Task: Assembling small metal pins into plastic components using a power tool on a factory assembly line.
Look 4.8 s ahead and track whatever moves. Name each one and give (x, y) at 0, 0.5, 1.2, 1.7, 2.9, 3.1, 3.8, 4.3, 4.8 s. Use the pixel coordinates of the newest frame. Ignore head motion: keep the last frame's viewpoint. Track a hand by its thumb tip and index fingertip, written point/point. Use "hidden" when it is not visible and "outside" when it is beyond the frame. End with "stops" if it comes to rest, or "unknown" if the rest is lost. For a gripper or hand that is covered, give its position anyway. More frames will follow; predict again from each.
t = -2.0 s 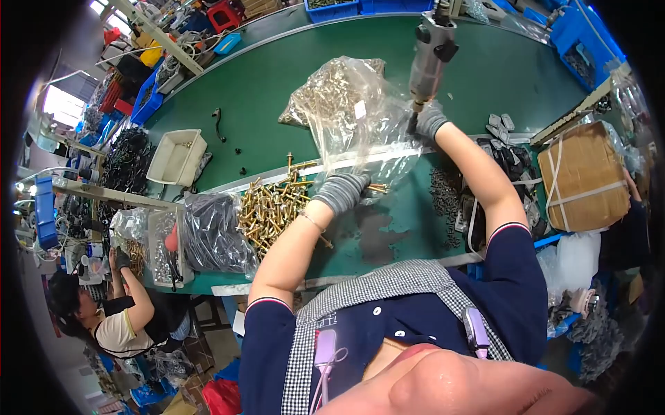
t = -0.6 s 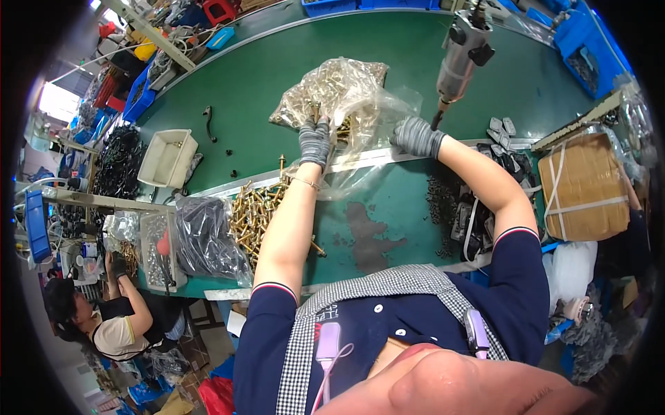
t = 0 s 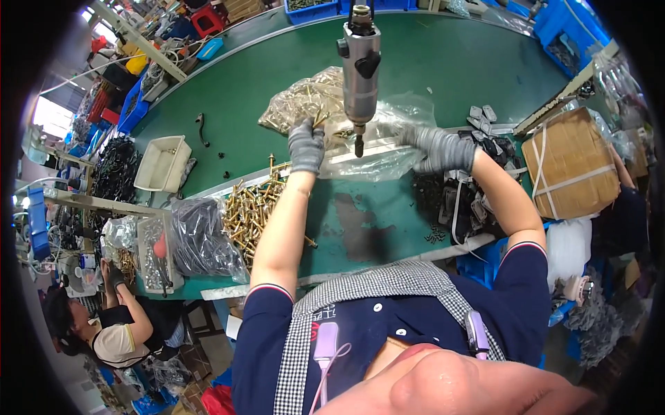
gray pneumatic screwdriver: (361, 75) (361, 75) (321, 110) (328, 109) (326, 102) (321, 111) (331, 103) (338, 98) (347, 83)
clear plastic bag of brass bolts: (338, 119) (329, 136) stops
pair of brass bolts: (318, 118) (340, 175) (351, 197) (347, 200) (349, 181) (348, 180) (353, 184) (353, 180) (351, 195)
left hand: (319, 125)/(315, 120) (348, 181)/(346, 179) (351, 199)/(351, 193) (351, 199)/(352, 197) (353, 183)/(354, 184) (349, 183)/(351, 186) (355, 181)/(350, 187) (360, 177)/(355, 175) (341, 219)/(336, 207)
right hand: (418, 158)/(402, 143) (399, 115)/(392, 90) (318, 134)/(316, 93) (335, 126)/(328, 89) (317, 97)/(325, 81) (315, 89)/(325, 76) (320, 100)/(326, 86) (328, 106)/(331, 77) (344, 75)/(356, 69)

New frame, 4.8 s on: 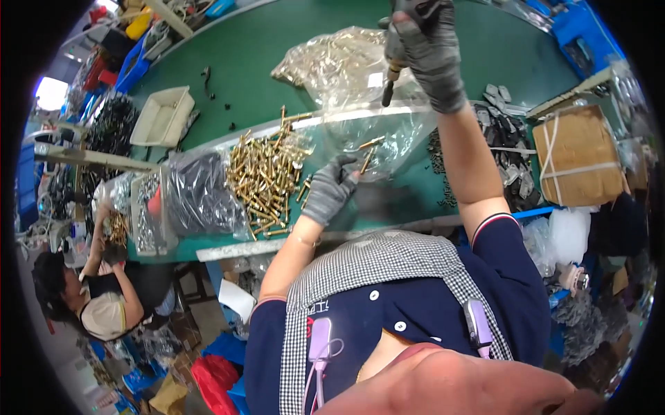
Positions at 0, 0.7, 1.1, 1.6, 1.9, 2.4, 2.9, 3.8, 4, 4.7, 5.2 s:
gray pneumatic screwdriver: (407, 26) (410, 27) (386, 31) (386, 31) (386, 31) (386, 31) (386, 31) (386, 31) (386, 31) (386, 31) (370, 46)
handful of brass bolts: (306, 187) (306, 187) (306, 187) (314, 193) (313, 197) (317, 200) (312, 216) (309, 193) (329, 187) (345, 170) (348, 160)
left hand: (358, 175)/(352, 162) (342, 218)/(339, 207) (314, 216)/(307, 208) (306, 205)/(297, 199) (304, 213)/(297, 208) (323, 212)/(313, 197) (328, 218)/(331, 225) (324, 193)/(326, 183) (339, 187)/(345, 180) (366, 175)/(361, 178) (368, 157)/(362, 158)
right hand: (398, 21)/(410, 19) (412, 7)/outside (322, 189)/(318, 182) (329, 194)/(330, 186) (327, 188)/(320, 183) (335, 209)/(326, 204) (301, 157)/(299, 144) (340, 178)/(332, 169) (341, 179)/(330, 171) (480, 17)/(492, 2) (368, 69)/(352, 38)

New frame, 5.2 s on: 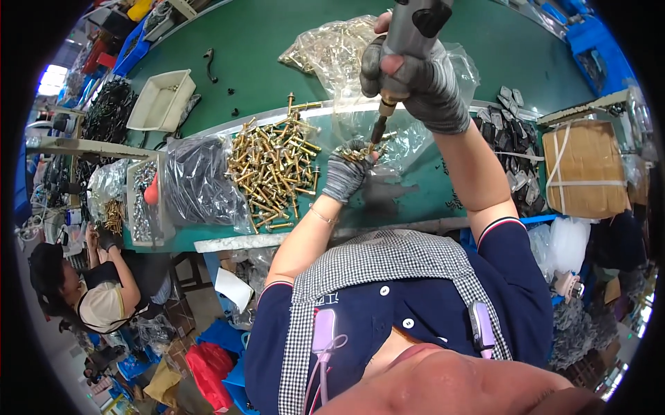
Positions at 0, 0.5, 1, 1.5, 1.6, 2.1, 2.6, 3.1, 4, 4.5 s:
gray pneumatic screwdriver: (408, 41) (429, 35) (450, 34) (438, 35) (439, 35) (462, 29) (457, 33) (457, 37) (454, 38) (450, 34)
handful of brass bolts: (355, 154) (359, 151) (356, 143) (354, 139) (355, 137) stops
left hand: (376, 152)/(370, 152) (380, 152)/(371, 150) (378, 141)/(366, 144) (377, 136)/(366, 146) (377, 135)/(366, 147) (372, 136)/(374, 134) (375, 140)/(376, 138) (381, 135)/(383, 133) stops
right hand: (396, 65)/(377, 28) (411, 41)/(401, 17) (408, 35)/(401, 32) (401, 49)/(397, 21) (398, 50)/(394, 31) (411, 18)/(414, 18) (409, 31)/(409, 27) (409, 33)/(411, 19) (399, 40)/(399, 22) (398, 36)/(403, 21)

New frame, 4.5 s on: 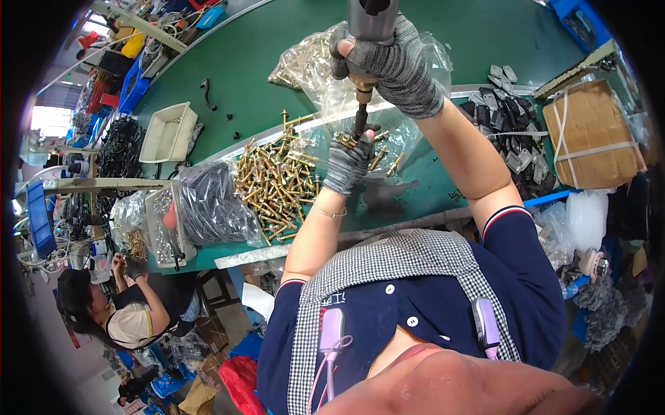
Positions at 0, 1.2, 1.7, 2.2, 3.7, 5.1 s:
gray pneumatic screwdriver: (371, 29) (390, 19) (381, 27) (384, 24) (383, 33) (286, 69)
handful of brass bolts: (347, 140) (357, 137) (355, 135) (359, 138) (361, 136) (377, 146)
left hand: (372, 133)/(376, 132) (373, 134)/(376, 130) (374, 128)/(375, 130) (370, 134)/(361, 131) (373, 134)/(369, 129) (342, 228)/(341, 220)
right hand: (339, 44)/(346, 26) (354, 24)/(361, 6) (345, 37)/(353, 15) (342, 40)/(349, 10) (340, 50)/(344, 41) (329, 179)/(325, 170)

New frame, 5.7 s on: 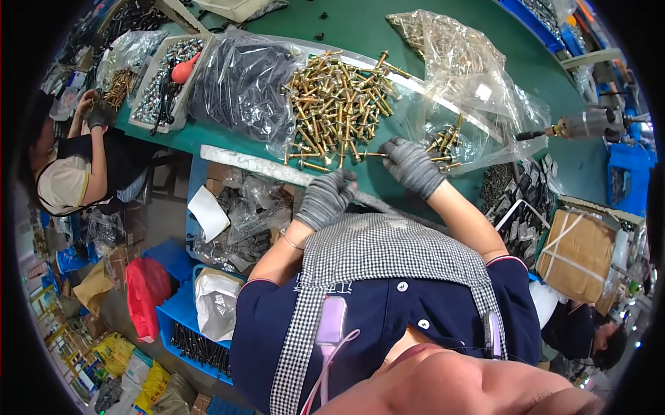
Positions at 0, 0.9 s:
left hand: (354, 185)/(352, 176) (340, 165)/(339, 158)

